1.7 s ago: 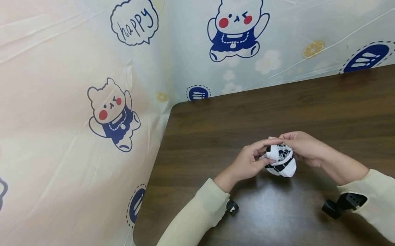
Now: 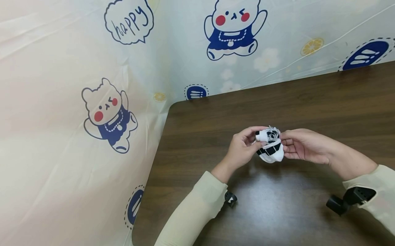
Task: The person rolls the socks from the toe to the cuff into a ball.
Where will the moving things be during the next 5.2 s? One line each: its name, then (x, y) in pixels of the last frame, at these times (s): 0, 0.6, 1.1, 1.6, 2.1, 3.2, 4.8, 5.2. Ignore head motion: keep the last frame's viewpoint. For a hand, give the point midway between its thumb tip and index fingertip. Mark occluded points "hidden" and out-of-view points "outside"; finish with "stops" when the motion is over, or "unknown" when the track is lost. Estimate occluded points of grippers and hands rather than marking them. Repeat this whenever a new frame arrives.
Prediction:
right hand: (274, 139) (274, 145) (268, 145) (268, 148) (272, 145) (279, 138) (277, 144) (283, 137)

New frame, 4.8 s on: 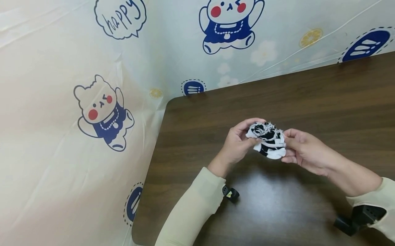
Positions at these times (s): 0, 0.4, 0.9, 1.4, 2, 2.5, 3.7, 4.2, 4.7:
black and white checkered socks: (268, 139) (272, 139) (273, 141) (273, 141) (268, 137) (269, 130) (275, 139) (273, 143) (273, 146)
right hand: (275, 140) (281, 133) (276, 134) (275, 137) (274, 138) (275, 131) (283, 131) (276, 138) (276, 141)

